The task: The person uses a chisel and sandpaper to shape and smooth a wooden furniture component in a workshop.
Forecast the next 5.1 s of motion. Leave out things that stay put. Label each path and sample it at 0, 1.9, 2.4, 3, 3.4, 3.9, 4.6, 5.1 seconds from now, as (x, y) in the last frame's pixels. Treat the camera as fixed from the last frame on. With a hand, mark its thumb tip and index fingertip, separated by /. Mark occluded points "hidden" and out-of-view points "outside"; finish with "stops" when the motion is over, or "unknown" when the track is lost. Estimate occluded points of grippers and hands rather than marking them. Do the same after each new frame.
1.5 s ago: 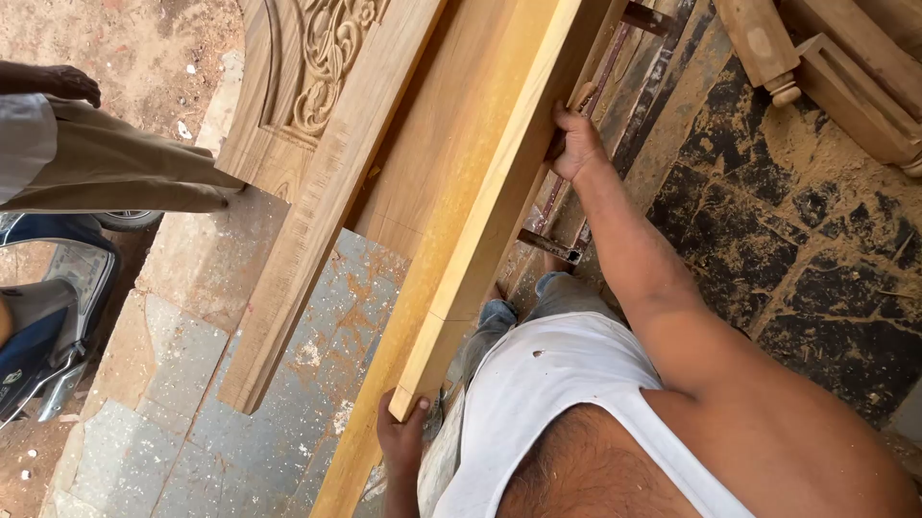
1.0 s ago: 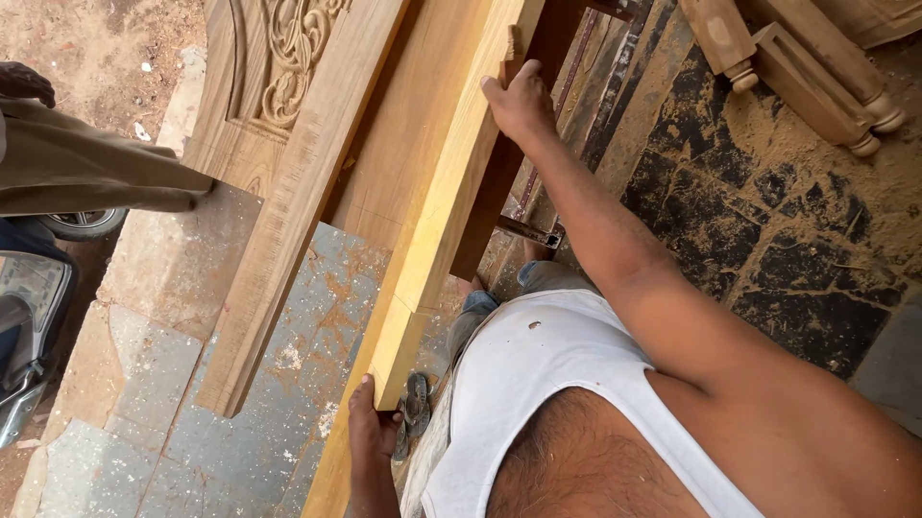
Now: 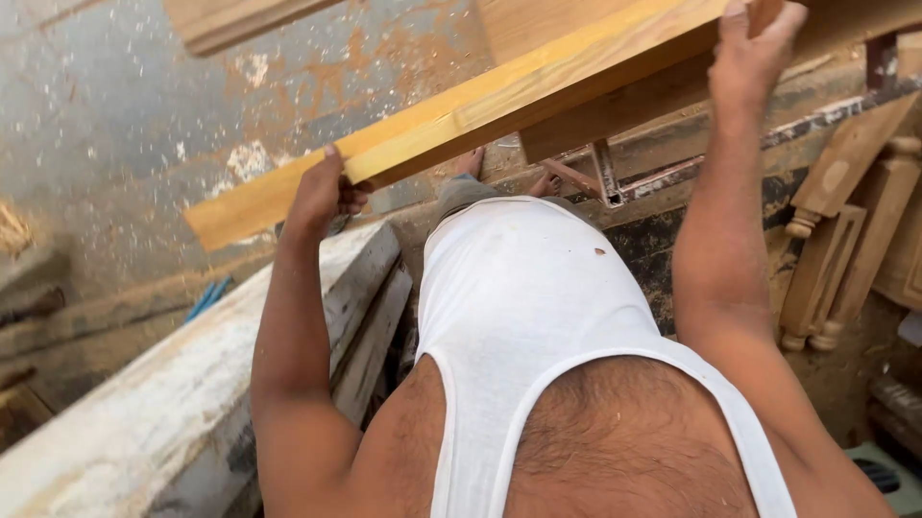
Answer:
long yellow wooden plank: (634, 58) (685, 32) (696, 6) (736, 9) (567, 107) (505, 128) (497, 125) (496, 126)
wide chisel with green-banded handle: hidden outside outside outside (496, 180) (482, 197) stops
short reddish carpenter's pencil: (764, 13) outside outside outside hidden hidden hidden hidden
left hand: (328, 145)/(357, 169) (272, 145)/(261, 134) (330, 109)/(319, 97) (459, 139)/(433, 126) (452, 165)/(437, 115) (479, 153)/(427, 104) stops
right hand: (742, 2)/outside outside unknown

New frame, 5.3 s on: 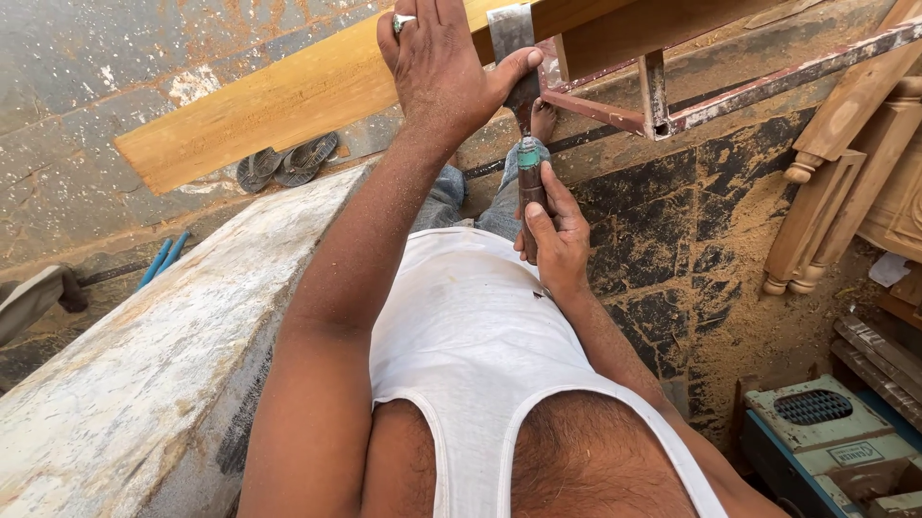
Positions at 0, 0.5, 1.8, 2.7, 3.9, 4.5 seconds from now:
long yellow wooden plank: (569, 14) outside outside outside stops
wide chisel with green-banded handle: (526, 138) (527, 135) (533, 107) (538, 98) (532, 99) (523, 88)
left hand: (533, 55)/outside (521, 55)/outside (520, 35)/outside (530, 12)/outside (527, 20)/outside outside
right hand: (532, 204)/(545, 162) (540, 200)/(549, 157) (547, 175)/(554, 127) (552, 161)/(559, 117) (548, 167)/(555, 125) (537, 153)/(543, 107)

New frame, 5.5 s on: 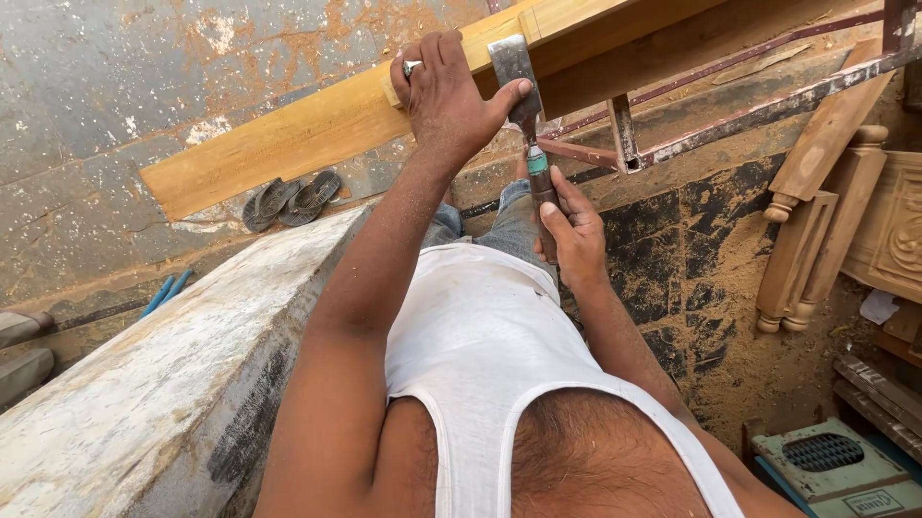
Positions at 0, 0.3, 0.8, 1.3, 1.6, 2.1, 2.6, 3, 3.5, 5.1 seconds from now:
long yellow wooden plank: (612, 17) (631, 14) (609, 23) (621, 31) (594, 28) (658, 24) (661, 16) outside (543, 20) hidden
wide chisel with green-banded handle: (533, 147) (514, 129) (528, 148) (510, 126) (521, 121) (600, 127) (643, 175) (682, 171) (755, 130) (865, 64)
left hand: (522, 88)/(456, 35) (500, 65)/(450, 47) (514, 71)/(456, 43) (495, 51)/(456, 48) (501, 59)/(455, 45) (484, 81)/(467, 24) (503, 90)/(475, 64) (448, 130)/(418, 120) (260, 314)/(198, 300) unknown
right hand: (547, 207)/(554, 169) (531, 187)/(538, 147) (541, 211)/(549, 172) (522, 188)/(532, 148) (534, 193)/(543, 152) (590, 193)/(608, 148) (625, 260)/(635, 205) (662, 253)/(665, 206) (733, 219)/(735, 167) (868, 146)/(884, 94)

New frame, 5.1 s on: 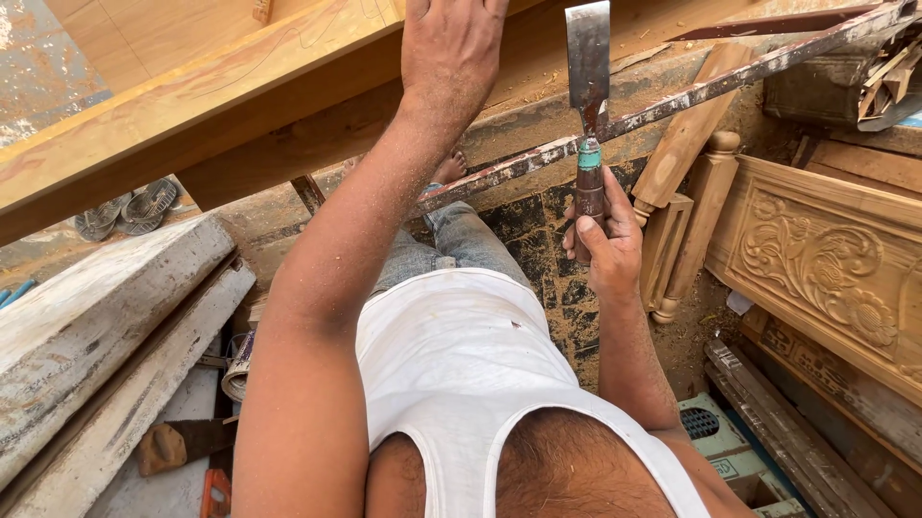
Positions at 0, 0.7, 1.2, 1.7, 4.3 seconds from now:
long yellow wooden plank: hidden (401, 111) (401, 111) (401, 111) (333, 316)
wide chisel with green-banded handle: (588, 137) (647, 126) outside outside (188, 56)
right hand: (583, 220)/(606, 170) (603, 213)/(632, 151) outside outside unknown

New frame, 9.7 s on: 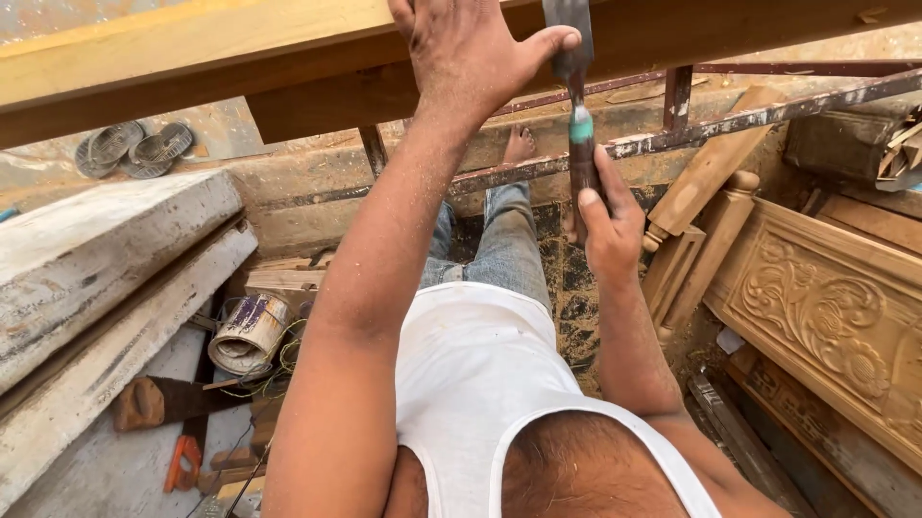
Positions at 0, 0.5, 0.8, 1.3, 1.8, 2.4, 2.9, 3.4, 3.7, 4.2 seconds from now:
wide chisel with green-banded handle: (579, 115) (573, 125) (564, 136) (592, 82) (563, 126) (563, 125) (579, 72) (563, 129) (560, 127) (541, 58)
left hand: (565, 39)/outside (565, 38)/outside (570, 31)/outside (564, 47)/outside (562, 48)/outside (565, 40)/outside (555, 35)/outside (558, 56)/outside (553, 50)/outside (541, 18)/outside
right hand: (584, 190)/(599, 144) (582, 206)/(593, 167) (571, 208)/(584, 171) (591, 155)/(608, 113) (576, 206)/(587, 167) (575, 206)/(587, 167) (579, 157)/(595, 114) (573, 208)/(586, 171) (571, 204)/(583, 167) (545, 143)/(557, 98)

